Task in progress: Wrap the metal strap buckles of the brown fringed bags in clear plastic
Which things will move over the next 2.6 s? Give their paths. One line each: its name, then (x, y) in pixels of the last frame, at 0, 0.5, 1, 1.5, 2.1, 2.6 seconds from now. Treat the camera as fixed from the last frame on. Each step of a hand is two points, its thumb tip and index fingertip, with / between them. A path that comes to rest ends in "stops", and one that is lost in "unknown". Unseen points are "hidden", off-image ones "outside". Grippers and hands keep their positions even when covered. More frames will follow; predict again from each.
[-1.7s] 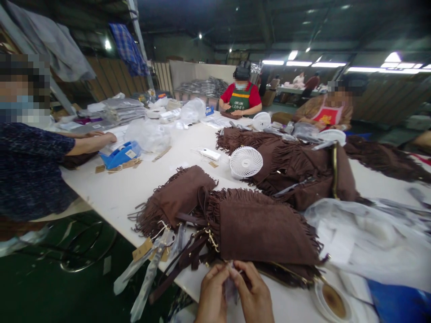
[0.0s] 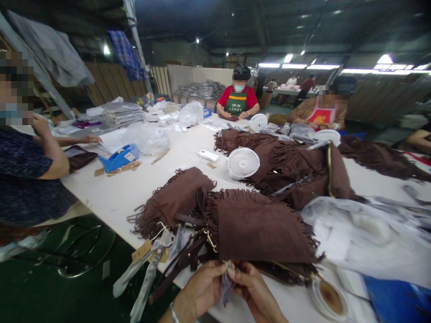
small clear plastic wrap: (226, 285) (226, 286) (230, 288) (230, 280) (227, 276) (218, 270)
left hand: (227, 265)/(232, 266) (230, 264)/(233, 270) (228, 272)/(237, 272) (230, 275)/(237, 278) (233, 280)/(235, 290) (200, 255)/(202, 245)
right hand: (230, 270)/(228, 262) (238, 278)/(236, 272) (240, 296)/(233, 288) (238, 305)/(232, 296) (240, 295)/(233, 287) (255, 257)/(249, 261)

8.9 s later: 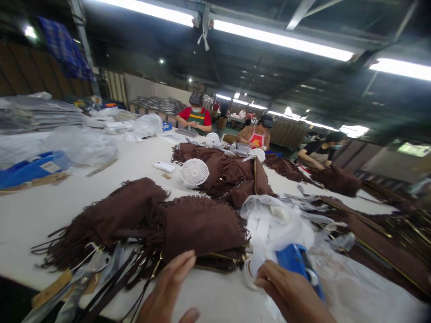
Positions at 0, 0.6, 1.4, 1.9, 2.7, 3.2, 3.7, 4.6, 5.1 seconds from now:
long clear plastic sleeve: (259, 253) (171, 316) outside outside outside outside outside outside outside
brown bag strap with metal buckle: (147, 287) (147, 287) (147, 287) (147, 287) (147, 287) (126, 319) outside (120, 322) (123, 321)
left hand: (208, 321)/(205, 262) outside outside outside outside outside outside outside outside
right hand: (259, 280)/(262, 289) (197, 288)/(197, 300) (178, 300)/(183, 316) (158, 310)/outside outside (126, 295)/(133, 300) (108, 316)/(121, 307) (114, 311)/(125, 305) (114, 313)/(126, 307)

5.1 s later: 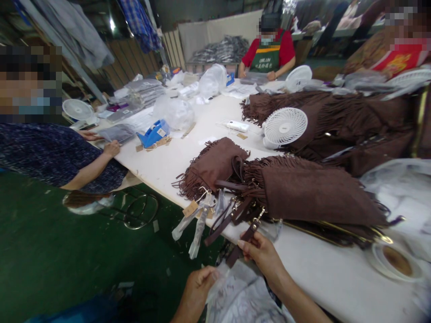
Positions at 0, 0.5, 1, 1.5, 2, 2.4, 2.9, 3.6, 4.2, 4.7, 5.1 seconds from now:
long clear plastic sleeve: (218, 278) (224, 273) (231, 275) (231, 270) (241, 261) (241, 256) (256, 236) (260, 226) (267, 224) (270, 228) (272, 225)
brown bag strap with metal buckle: (241, 246) (244, 243) (248, 241) (249, 242) (248, 238) (248, 234) (256, 226) (258, 219) (264, 220) (267, 222) (268, 221)
left hand: (218, 271)/(223, 278) (224, 268)/(229, 268) (233, 269)/(237, 268) (242, 265)/(238, 261) (243, 252)/(242, 258) (243, 241)/(245, 245) unknown
right hand: (239, 240)/(242, 238) (242, 237)/(246, 235) (246, 239)/(249, 238) (251, 237)/(252, 235) (251, 235)/(249, 233) (262, 219)/(258, 222) (266, 218)/(260, 223) (272, 219)/(265, 218) (285, 216)/(275, 218) (280, 216)/(269, 219) (287, 217)/(275, 221)

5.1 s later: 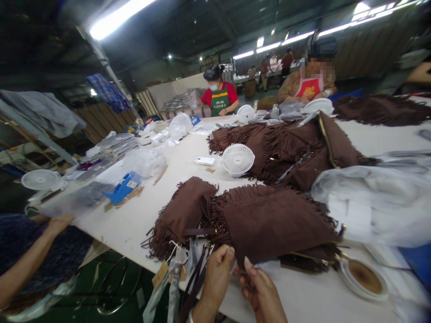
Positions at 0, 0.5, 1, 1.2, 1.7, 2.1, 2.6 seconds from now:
long clear plastic sleeve: (234, 278) (232, 281) (224, 295) (226, 292) (222, 298) (228, 290) (230, 291)
brown bag strap with metal buckle: (234, 271) (233, 274) (229, 282) (230, 281) (224, 291) (228, 286) (231, 284)
left hand: (232, 247)/(234, 265) (234, 247)/(234, 264) (234, 251)/(234, 267) (234, 250)/(235, 267) (226, 276)/(226, 276) (230, 271)/(228, 272) (229, 267)/(230, 270)
right hand: (247, 263)/(241, 269) (242, 273)/(239, 273) (231, 282)/(230, 286) (234, 280)/(231, 280) (233, 279)/(233, 279) (234, 275)/(237, 279) (238, 272)/(236, 275)

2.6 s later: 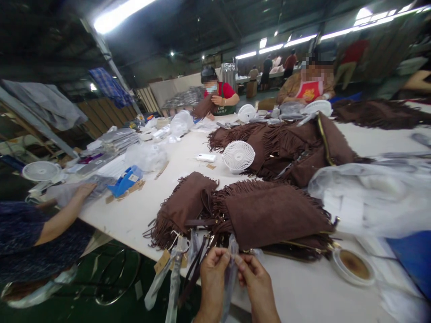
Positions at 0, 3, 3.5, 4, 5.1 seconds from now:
long clear plastic sleeve: (230, 274) hidden (232, 280) (226, 286) (224, 282)
brown bag strap with metal buckle: (231, 268) hidden (232, 274) (227, 279) (225, 279)
right hand: (237, 257)/(236, 261) outside unknown

